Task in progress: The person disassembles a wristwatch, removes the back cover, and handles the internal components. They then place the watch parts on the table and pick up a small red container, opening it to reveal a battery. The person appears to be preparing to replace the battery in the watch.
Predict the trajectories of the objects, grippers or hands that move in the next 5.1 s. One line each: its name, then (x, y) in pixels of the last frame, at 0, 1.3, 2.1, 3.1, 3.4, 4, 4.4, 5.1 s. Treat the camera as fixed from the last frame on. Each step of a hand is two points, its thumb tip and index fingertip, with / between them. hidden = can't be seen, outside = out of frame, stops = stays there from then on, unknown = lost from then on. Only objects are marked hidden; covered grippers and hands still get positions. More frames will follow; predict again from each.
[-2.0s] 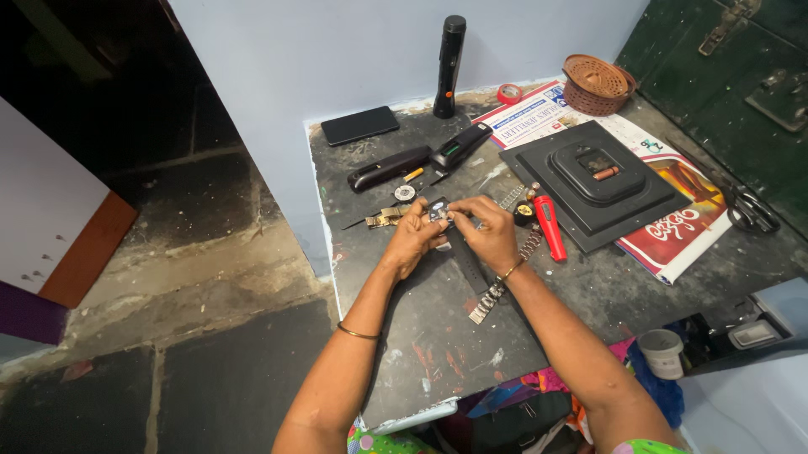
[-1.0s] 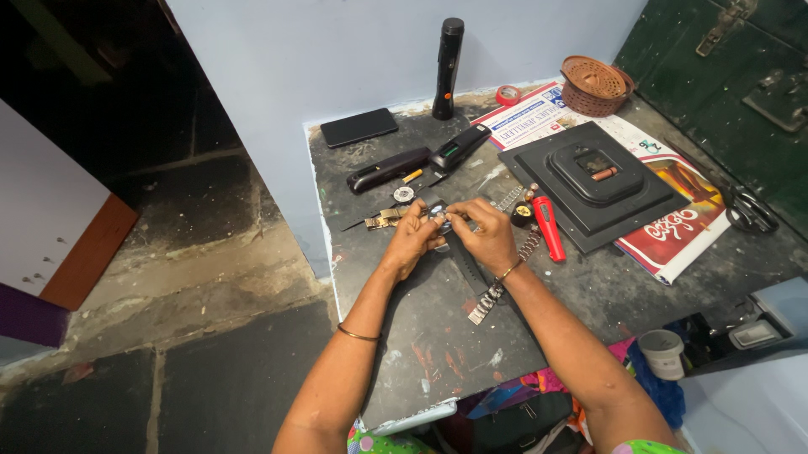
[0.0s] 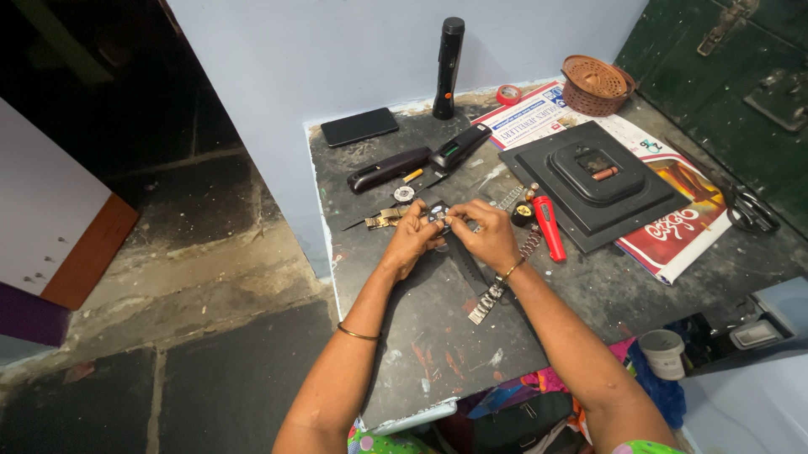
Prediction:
wristwatch with black strap: (438, 213) (435, 213) (425, 201) (468, 198) (475, 204) (450, 217) (439, 213) (435, 212)
small metal watch stem: hidden hidden (449, 210) (485, 188) (483, 188) (464, 199) (455, 207) hidden
left hand: (441, 221)/(437, 210) (440, 220)/(435, 208) (416, 204)/(412, 192) (455, 226)/(450, 188) (455, 224)/(463, 199) (441, 222)/(452, 211) (436, 218)/(443, 206) (434, 217)/(440, 205)
right hand: (452, 218)/(451, 210) (452, 214)/(452, 208) (457, 209)/(455, 208) (491, 189)/(491, 188) (490, 189)/(490, 186) (466, 200)/(468, 196) (457, 209)/(457, 205) (456, 216)/(449, 208)

